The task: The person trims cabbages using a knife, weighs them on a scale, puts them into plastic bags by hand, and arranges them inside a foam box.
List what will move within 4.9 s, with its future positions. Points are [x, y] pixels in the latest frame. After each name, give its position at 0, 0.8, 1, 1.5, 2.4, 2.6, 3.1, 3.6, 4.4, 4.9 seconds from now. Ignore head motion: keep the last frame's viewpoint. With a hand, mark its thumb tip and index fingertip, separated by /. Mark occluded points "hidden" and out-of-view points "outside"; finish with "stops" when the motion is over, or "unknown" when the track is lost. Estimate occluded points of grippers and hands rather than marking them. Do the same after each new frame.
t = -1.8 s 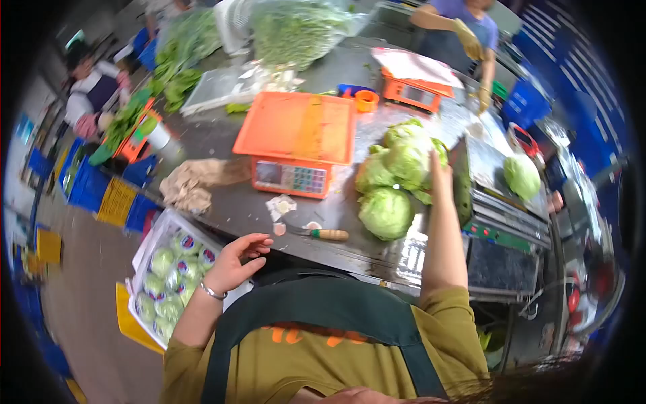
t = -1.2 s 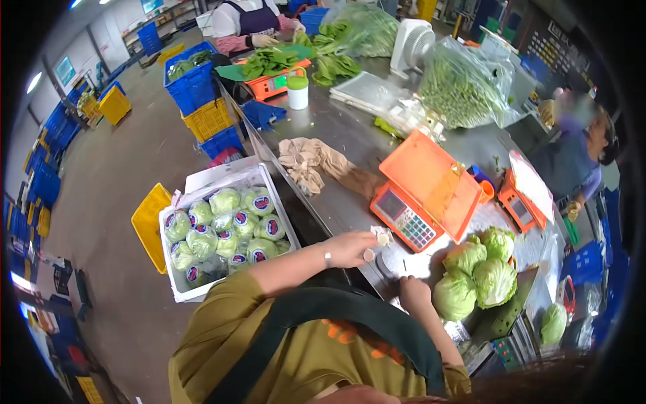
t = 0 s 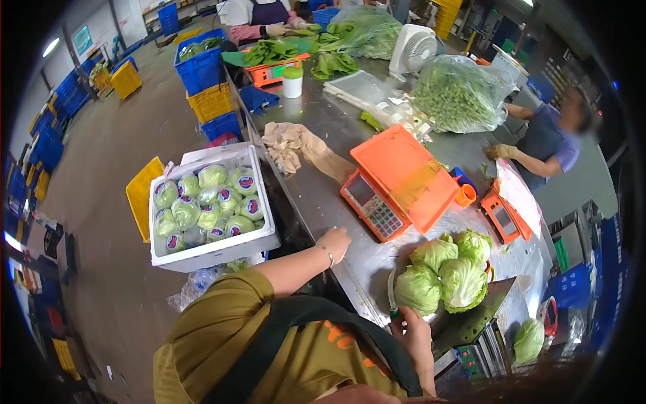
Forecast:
curved knife with wooden handle: [393, 305] [321, 227] [325, 233] [326, 235] [318, 235] [317, 231] [363, 268] [364, 269] [365, 272] hidden
large green cabbage head: [186, 211] [186, 211] [184, 208] [193, 204] [211, 210] [203, 223] [206, 223] [251, 218] [329, 208] [336, 210]
clear plastic bag: [186, 211] [186, 211] [183, 211] [191, 202] [208, 205] [200, 219] [202, 222] [327, 247] [321, 185] [313, 184]
left hand: [341, 249]/[343, 245] [206, 255]/[207, 248] [179, 222]/[175, 217] [192, 194]/[190, 189] [195, 193]/[197, 192] [189, 207]/[192, 206] [189, 195]/[193, 200] [345, 208]/[347, 207] [298, 151]/[303, 145] [319, 239]/[338, 220]
right hand: [394, 324]/[399, 309] [317, 241]/[325, 237] [321, 246]/[327, 242] [318, 244]/[326, 238] [312, 240]/[322, 236] [312, 242]/[322, 240] [362, 284]/[372, 281] [345, 233]/[353, 207] [376, 227]/[381, 216] [353, 264]/[352, 260]

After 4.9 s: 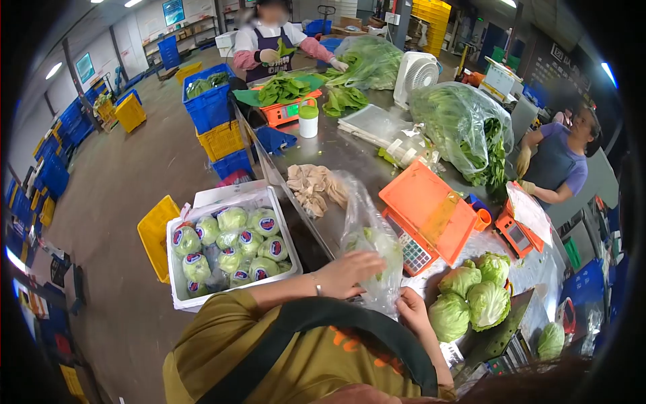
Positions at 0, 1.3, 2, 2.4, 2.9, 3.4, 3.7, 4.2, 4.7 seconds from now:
large green cabbage head: [371, 252] [377, 257] [375, 256] [389, 270] [379, 297] [339, 287] [343, 282] [356, 286] [361, 285]
clear plastic bag: [367, 240] [351, 240] [348, 243] [348, 250] [356, 266] stops
left hand: [364, 284]/[382, 266] [369, 256]/[377, 232] [324, 273]/[333, 255] [379, 262]/[381, 238] [337, 262]/[346, 246] [320, 268]/[326, 260] [327, 267]/[327, 256] [347, 284]/[351, 259] [353, 285]/[357, 257]
right hand: [395, 302]/[393, 298] [394, 280]/[418, 260] [392, 272]/[412, 257] [422, 264]/[396, 257] [416, 274]/[383, 272] [389, 279]/[391, 273] [401, 315]/[408, 307] [406, 320]/[413, 314] [393, 315]/[398, 307]

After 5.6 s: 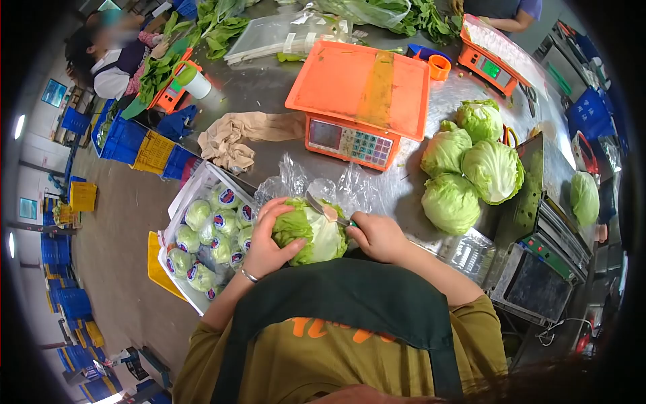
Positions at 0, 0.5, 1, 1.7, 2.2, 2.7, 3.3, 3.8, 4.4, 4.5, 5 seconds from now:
curved knife with wooden handle: [335, 216] [382, 207] hidden hidden [389, 223] stops
large green cabbage head: [310, 232] [307, 230] [329, 199] [393, 184] [391, 179] [343, 195] [395, 202] [440, 190] [428, 146] [410, 118] [400, 99]
clear plastic bag: [328, 189] [328, 189] [328, 189] [296, 210] hidden hidden hidden hidden hidden hidden hidden
round green cabbage head: [451, 203] [451, 203] [451, 203] [451, 203] [451, 203] [451, 203] [452, 201] [475, 167] stops
round cabbage stem slice: [330, 212] [366, 192] hidden hidden hidden hidden hidden [353, 223] stops
left hand: [299, 241]/[290, 209] [290, 237]/[271, 200] [267, 216]/[268, 183] [262, 245]/[271, 233] [244, 280]/[238, 269] [303, 203]/[324, 175] [374, 179]/[395, 185] [428, 164]/[439, 176] [408, 121]/[421, 122] [383, 94]/[403, 108] [272, 75]/[290, 87]
right hand: [350, 230]/[359, 227] [385, 219]/[396, 209] [360, 178]/[334, 183] [401, 164]/[370, 157] [428, 173]/[399, 156] [421, 238]/[402, 197] [445, 212]/[434, 209] [480, 192]/[471, 191] [460, 157]/[465, 143] [438, 115]/[445, 104] [461, 123]/[461, 109]

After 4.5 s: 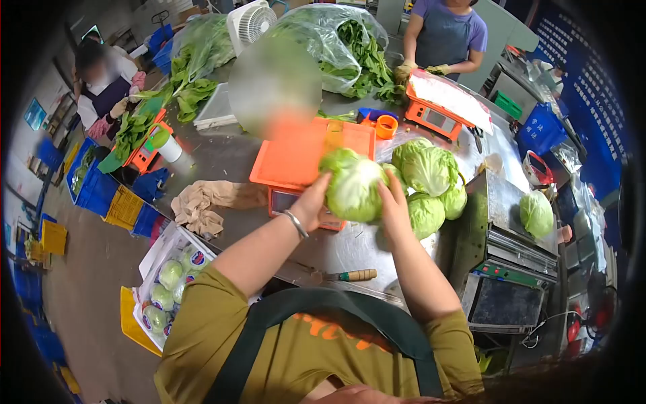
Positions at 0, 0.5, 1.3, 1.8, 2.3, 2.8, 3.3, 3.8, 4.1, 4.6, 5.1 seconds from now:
large green cabbage head: [355, 187] [347, 170] [346, 169] [300, 237] [296, 280] [288, 288] [273, 274] [317, 255] [321, 256] [346, 265] [332, 253]
left hand: [331, 170]/[349, 178] [239, 155]/[254, 164] [327, 170]/[331, 169] [266, 237]/[291, 224] [276, 282]/[283, 260] [259, 301]/[274, 282] [242, 277]/[261, 265] [290, 297]/[266, 244] [306, 298]/[294, 248] [294, 289]/[305, 264] [313, 280]/[302, 247]
right hand: [378, 183]/[386, 170] [400, 185]/[401, 171] [375, 170]/[374, 167] [336, 251]/[341, 210] [314, 291]/[314, 251] [316, 272]/[309, 245] [316, 265]/[315, 245] [345, 245]/[321, 243] [355, 249]/[325, 243] [375, 253]/[346, 248] [354, 255]/[341, 240]

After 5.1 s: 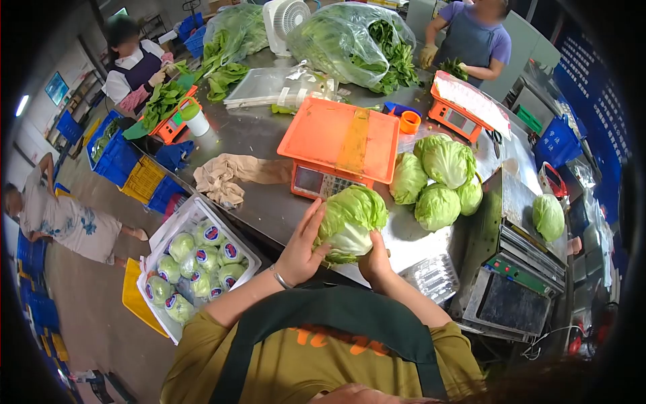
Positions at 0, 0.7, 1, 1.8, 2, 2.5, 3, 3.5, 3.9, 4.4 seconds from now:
large green cabbage head: [351, 223] [362, 240] [346, 247] [380, 225] [387, 218] [372, 203] [391, 200] [410, 207] [423, 238] [459, 259]
pale torn cabbage leaf: [318, 252] [318, 252] [318, 252] [318, 252] [318, 252] [318, 252] [318, 252] [318, 252] [365, 241] [383, 212]
bunch of green outer cabbage leaves: hidden [298, 219] [288, 224] [261, 238] [259, 254] [329, 250] [247, 274] [230, 339] hidden hidden
left hand: [331, 244]/[325, 208] [278, 213]/[287, 209] [328, 247]/[335, 219] [238, 224]/[250, 213] [249, 234]/[254, 222] [322, 237]/[330, 219] [220, 246]/[239, 237] [220, 341]/[213, 329] [344, 259]/[351, 238] [324, 229]/[331, 217]
right hand: [372, 230]/[360, 217] [383, 225]/[359, 221] [367, 229]/[341, 228] [407, 220]/[383, 205] [414, 217]/[391, 202] [404, 205]/[377, 190] [414, 202]/[387, 191] [436, 202]/[410, 196] [445, 233]/[434, 224] [482, 265]/[467, 251]

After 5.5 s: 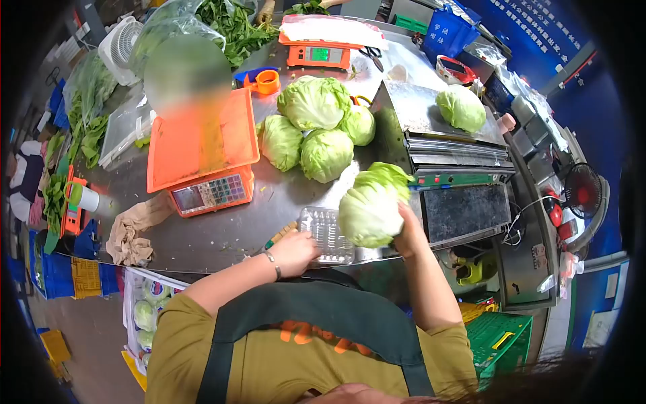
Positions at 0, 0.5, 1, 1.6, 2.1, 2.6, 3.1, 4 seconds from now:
curved knife with wooden handle: [277, 238] [277, 238] [252, 250] [181, 307] [178, 308] [156, 264] [160, 263] [162, 265]
large green cabbage head: [372, 208] [360, 188] [360, 188] [360, 188] hidden hidden hidden hidden
wrapped cabbage with label: [155, 364] [155, 364] [155, 364] [155, 364] [155, 364] [155, 366] [160, 361] [164, 348]
round cabbage stem slice: hidden hidden hidden [158, 333] [189, 354] hidden hidden hidden
left hand: [307, 262]/[311, 257] [282, 262]/[285, 251] [228, 326]/[228, 321] [200, 355]/[196, 347] [204, 351]/[197, 344] [164, 376]/[160, 380] [144, 366]/[147, 368] [156, 333]/[154, 331]
right hand: [398, 204]/[388, 193] [390, 212]/[393, 209] [265, 244]/[251, 242] [190, 298]/[178, 296] [187, 302]/[177, 299] [162, 276]/[163, 269] [163, 278]/[173, 269] [167, 277]/[169, 268]

